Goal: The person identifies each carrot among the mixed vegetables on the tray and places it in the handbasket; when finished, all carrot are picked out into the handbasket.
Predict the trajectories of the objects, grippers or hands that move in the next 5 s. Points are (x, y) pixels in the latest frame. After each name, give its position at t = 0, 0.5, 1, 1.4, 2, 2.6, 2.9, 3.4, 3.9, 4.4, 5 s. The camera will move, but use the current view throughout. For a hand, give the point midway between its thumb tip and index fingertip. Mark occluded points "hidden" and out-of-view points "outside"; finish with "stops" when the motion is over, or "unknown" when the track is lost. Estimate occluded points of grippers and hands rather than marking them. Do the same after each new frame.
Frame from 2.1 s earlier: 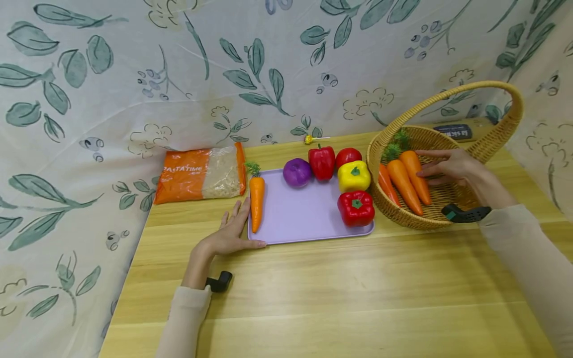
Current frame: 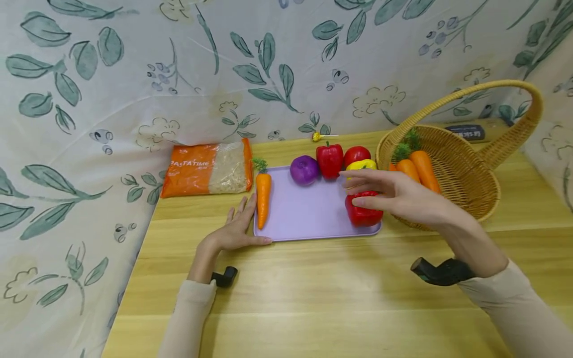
right hand: (352, 190) (290, 192) (273, 187) (271, 186) (268, 184) (269, 184) (268, 185) (267, 186) (266, 187) (266, 185) (272, 183)

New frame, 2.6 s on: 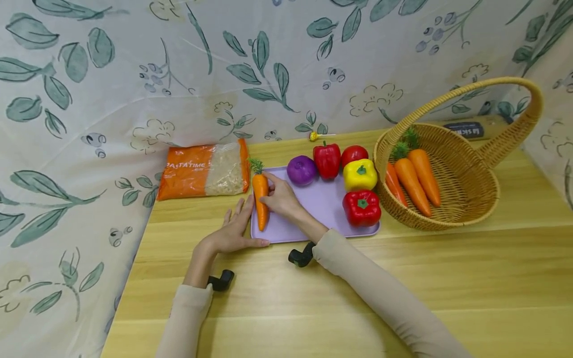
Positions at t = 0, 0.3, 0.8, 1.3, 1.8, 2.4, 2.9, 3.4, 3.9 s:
orange carrot with green top: (261, 198) (260, 198) (260, 199) (259, 199) (260, 198) (265, 201) (303, 205) (379, 220) (450, 229)
right hand: (265, 185) (264, 186) (263, 187) (262, 188) (262, 186) (268, 185) (305, 186) (380, 198) (453, 202)

